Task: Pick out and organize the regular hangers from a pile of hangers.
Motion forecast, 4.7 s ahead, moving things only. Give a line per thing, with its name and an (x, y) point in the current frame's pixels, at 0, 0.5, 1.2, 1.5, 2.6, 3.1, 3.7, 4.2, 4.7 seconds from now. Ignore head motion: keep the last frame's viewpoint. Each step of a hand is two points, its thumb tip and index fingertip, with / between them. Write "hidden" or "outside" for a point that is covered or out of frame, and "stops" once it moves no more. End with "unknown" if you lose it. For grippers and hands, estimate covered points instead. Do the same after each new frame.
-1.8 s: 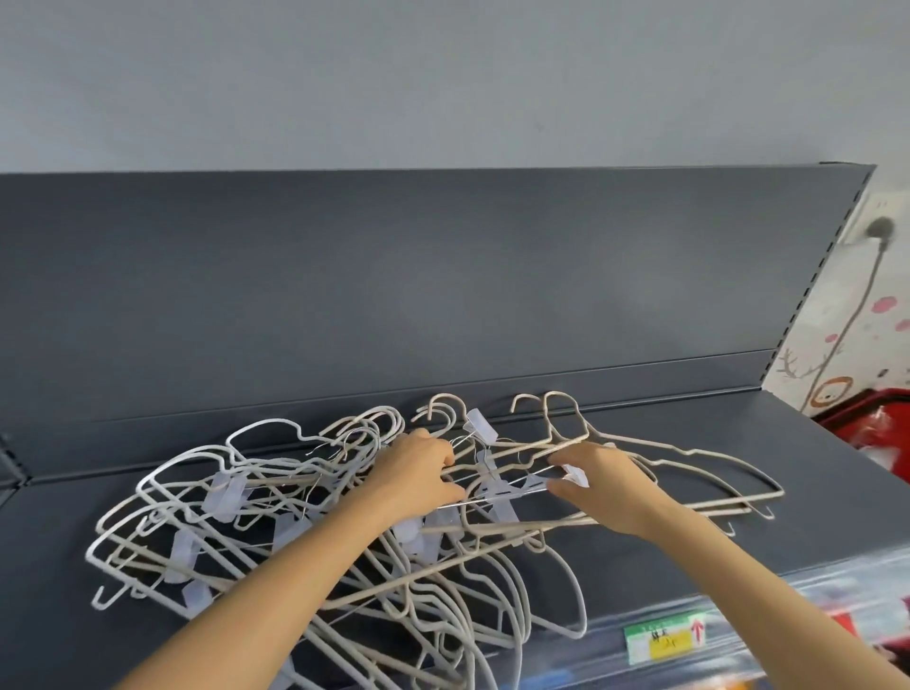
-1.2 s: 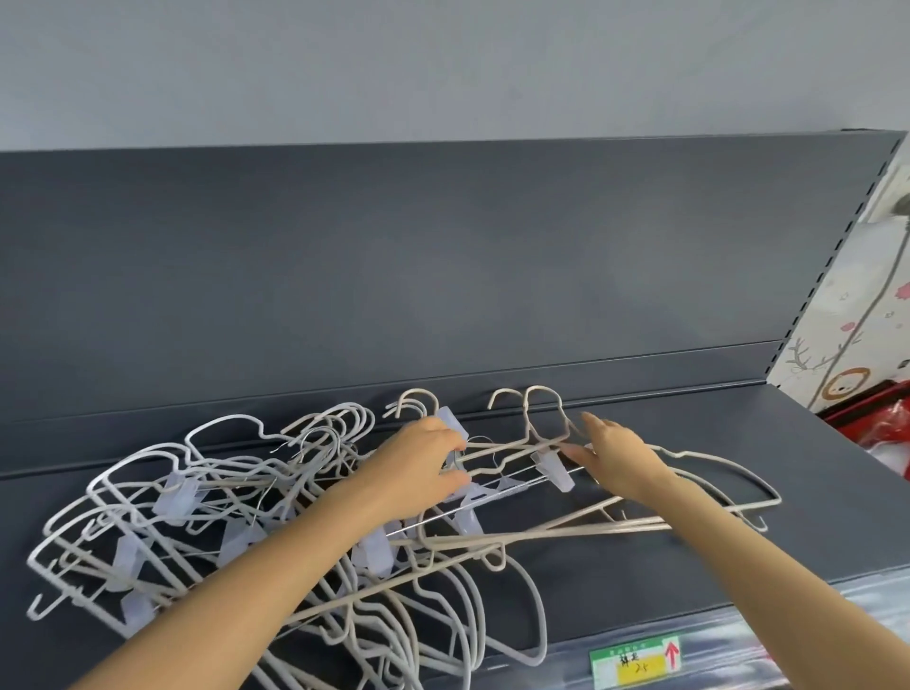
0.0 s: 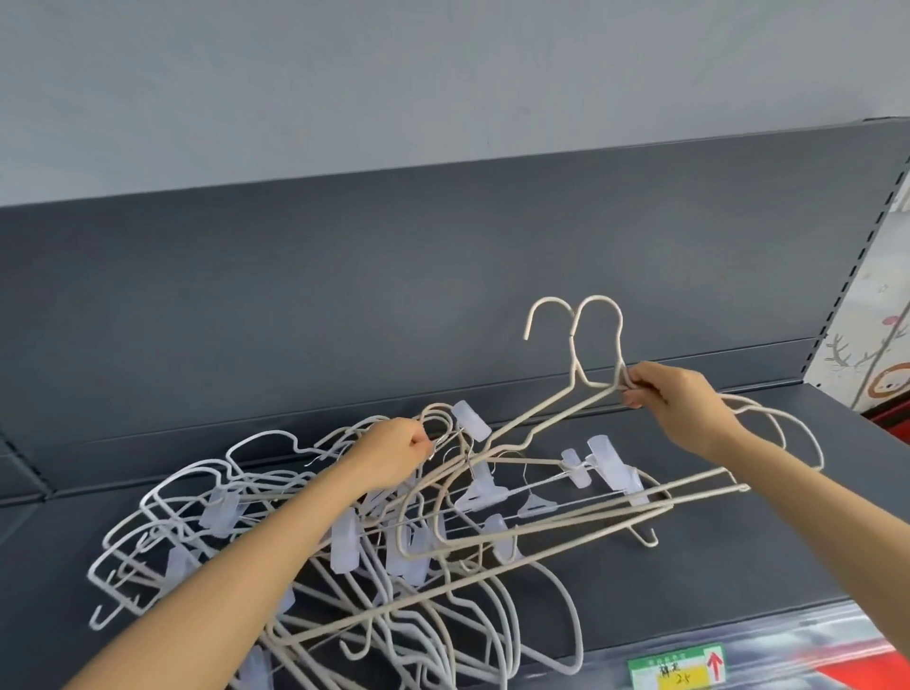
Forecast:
bunch of beige hangers: (611, 444) (647, 418) (665, 374) (652, 347) (538, 417) (471, 428) (470, 424) (555, 385) (701, 425)
metal trouser hanger with clips: (408, 477) (409, 478) (416, 455) (391, 433) (326, 443) (327, 445) (315, 452) (351, 456) (401, 441)
left hand: (422, 441)/(425, 458) (422, 455)/(440, 460) (447, 435)/(451, 448) (446, 391)/(450, 399) (374, 333)/(427, 395) (373, 346)/(425, 391) (363, 361)/(394, 396) (394, 392)/(407, 401) (411, 386)/(396, 394)
right hand: (631, 392)/(630, 401) (671, 371)/(669, 378) (724, 345)/(716, 348) (720, 324)/(707, 323) (596, 369)/(598, 381) (509, 371)/(526, 375) (507, 371)/(513, 385) (585, 329)/(595, 343) (756, 381)/(775, 407)

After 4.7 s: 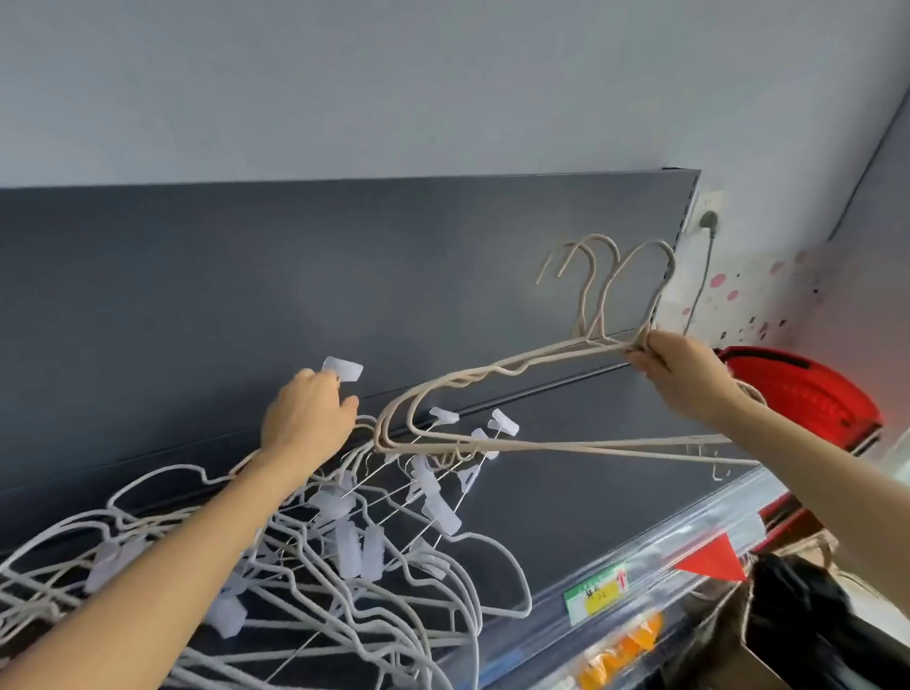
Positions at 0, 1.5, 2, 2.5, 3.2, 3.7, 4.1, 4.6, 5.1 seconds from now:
bunch of beige hangers: (590, 396) (683, 428) (683, 412) (601, 410) stops
metal trouser hanger with clips: (338, 448) (338, 481) (338, 481) (338, 481) (322, 498) (354, 476) (352, 461) (354, 458) (353, 442)
left hand: (347, 391)/(332, 401) (576, 439)/(556, 417) (512, 468)/(478, 437) (329, 533)/(322, 482) (218, 564)/(230, 515) (212, 539)/(204, 547) (229, 527)/(266, 499) (242, 510)/(250, 510) (229, 514)/(265, 488)
right hand: (629, 353)/(644, 369) (702, 411)/(697, 415) (584, 407)/(587, 402) (425, 470)/(441, 476) (325, 543)/(309, 517) (354, 476)/(356, 478) (357, 461)/(351, 467) (358, 466)/(342, 451) (346, 446)/(336, 436)

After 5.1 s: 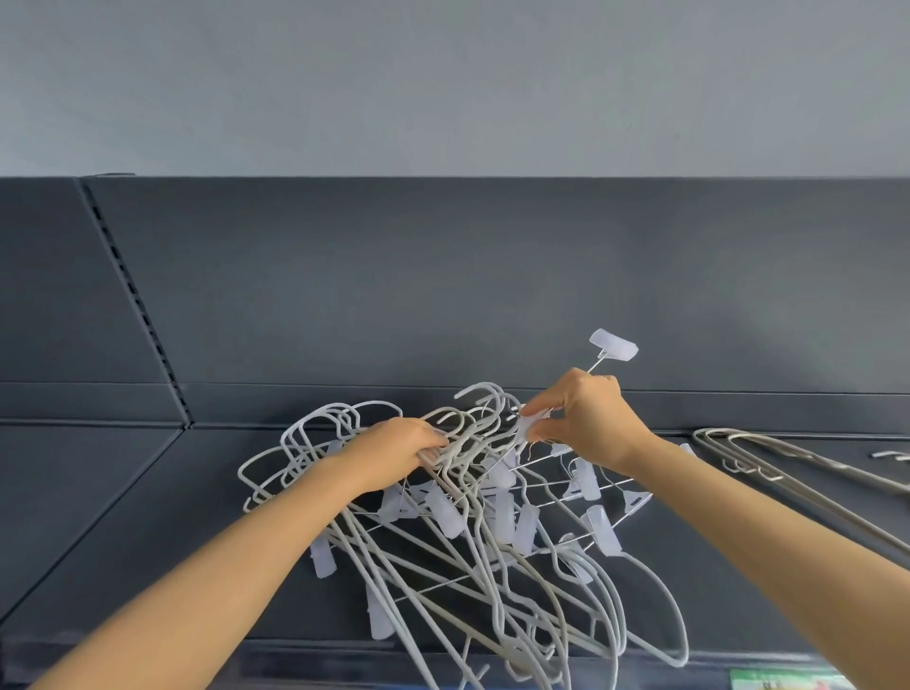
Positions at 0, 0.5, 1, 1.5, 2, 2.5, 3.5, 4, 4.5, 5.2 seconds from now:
metal trouser hanger with clips: (529, 424) (522, 426) (529, 397) (514, 384) (510, 403) (503, 406) (494, 398) (512, 377) (525, 385) (526, 399)
white hanger: hidden (403, 505) (387, 515) (391, 510) (382, 508) (388, 509) (392, 512) (387, 507) (375, 497) (397, 455)
left hand: (420, 451)/(447, 440) (420, 462)/(442, 455) (428, 469)/(439, 475) (432, 464)/(441, 469) (421, 459)/(437, 459) (400, 502)/(425, 487) (410, 495)/(439, 470) (386, 491)/(410, 464) (383, 438)/(412, 435) (425, 383)/(413, 396)
right hand: (525, 425)/(518, 413) (531, 421)/(534, 433) (544, 392)/(552, 413) (526, 374)/(531, 394) (522, 396)/(536, 413) (512, 397)/(519, 405) (501, 389)/(512, 401) (522, 369)/(537, 389) (535, 380)/(546, 398) (515, 395)/(507, 415)

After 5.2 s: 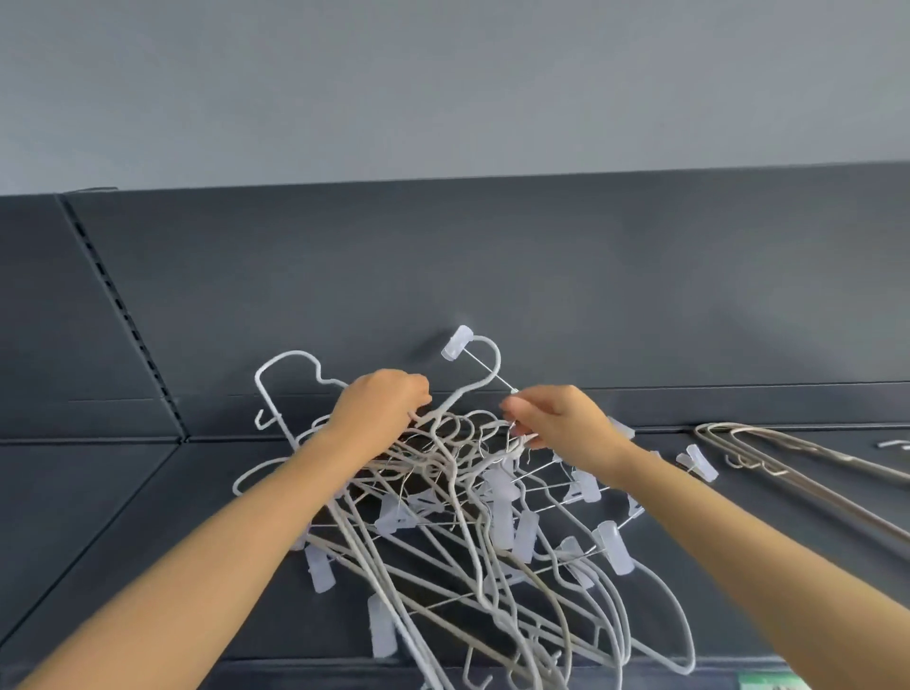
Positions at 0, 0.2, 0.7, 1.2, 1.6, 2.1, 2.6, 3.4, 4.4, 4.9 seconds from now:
metal trouser hanger with clips: (523, 401) (520, 398) (524, 402) (524, 402) (524, 402) (524, 402) (524, 402) (524, 402) (524, 402) (535, 340)
white hanger: (395, 462) (394, 442) (469, 457) (631, 428) (851, 463) outside (888, 491) stops
pair of white hangers: hidden hidden hidden hidden hidden hidden hidden (454, 572) (483, 535) (519, 503)
left hand: (418, 390)/(407, 403) (402, 366)/(395, 384) (474, 397)/(437, 414) (583, 445)/(578, 360) (689, 481)/(685, 411) (729, 507)/(714, 445) (662, 515)/(654, 449) (403, 538)/(417, 465) (440, 483)/(448, 432) (476, 448)/(472, 443)
right hand: (510, 401)/(503, 420) (488, 419)/(491, 422) (554, 540)/(531, 421) (687, 539)/(718, 414) outside outside (792, 546)/(784, 459) (491, 552)/(498, 503) (527, 509)/(519, 519) (594, 478)/(577, 465)

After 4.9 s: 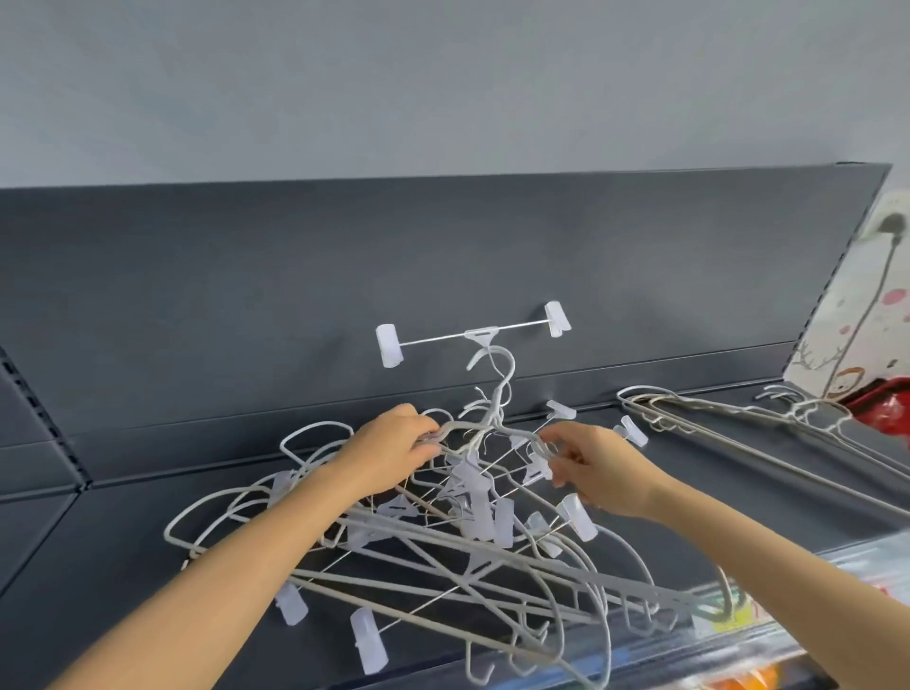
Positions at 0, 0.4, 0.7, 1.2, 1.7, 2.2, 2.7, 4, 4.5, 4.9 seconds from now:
metal trouser hanger with clips: (482, 334) (440, 294) (416, 268) (393, 352) (405, 370) (412, 353) (356, 349) (303, 475) (295, 473) (295, 473)
pair of white hangers: (491, 491) (489, 450) (485, 416) (479, 421) (483, 434) (479, 435) (497, 417) (478, 396) (429, 421) (297, 462)
left hand: (440, 444)/(435, 440) (451, 379)/(445, 372) (403, 348)/(411, 291) (389, 377)/(387, 399) (408, 374)/(407, 390) (409, 347)/(412, 358) (346, 345)/(355, 351) (284, 463)/(281, 451) (360, 471)/(343, 355) (213, 533)/(233, 414)
right hand: (556, 455)/(539, 447) (557, 402)/(556, 418) (555, 366)/(555, 383) (534, 385)/(549, 386) (548, 399)/(549, 404) (545, 405)/(540, 403) (562, 396)/(560, 400) (551, 364)/(542, 361) (495, 378)/(494, 393) (383, 402)/(374, 405)

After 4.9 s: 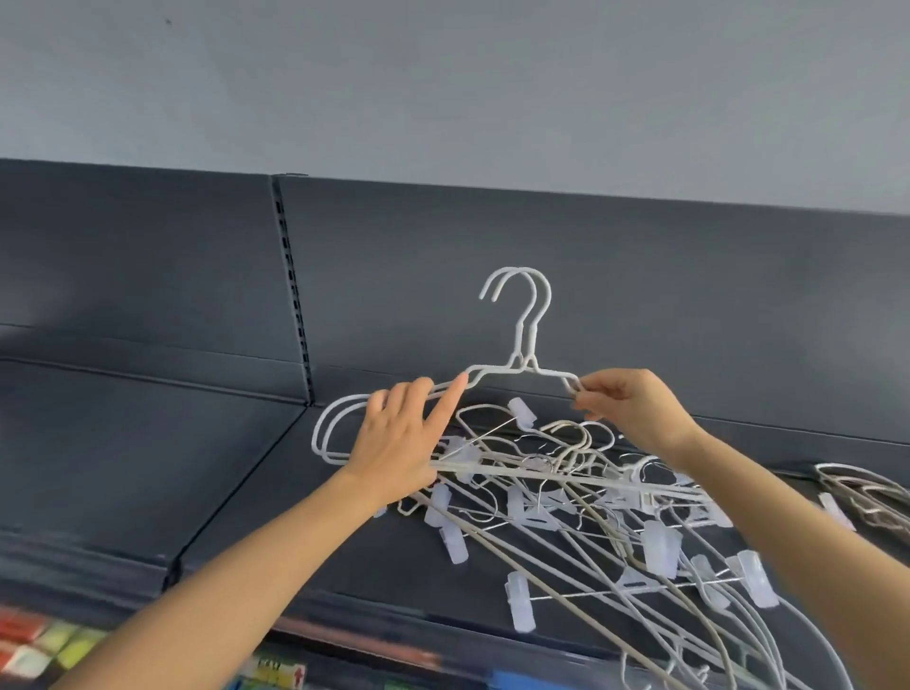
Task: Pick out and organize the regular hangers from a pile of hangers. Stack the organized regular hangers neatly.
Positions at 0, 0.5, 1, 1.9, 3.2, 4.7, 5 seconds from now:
pair of white hangers: (515, 424) (277, 428) (214, 477) (210, 490) stops
white hanger: hidden hidden hidden (602, 530) outside hidden hidden
white hanger: hidden hidden hidden hidden hidden (462, 454) (313, 443)
left hand: (414, 465)/(452, 374) (237, 514)/(208, 401) (181, 537)/(165, 451) (465, 511)/(470, 418) outside (453, 513)/(434, 408) (297, 503)/(267, 413)
right hand: (578, 397)/(569, 398) (446, 379)/(453, 348) (490, 418)/(496, 400) (618, 486)/(623, 462) outside (614, 463)/(614, 413) (516, 458)/(518, 422)

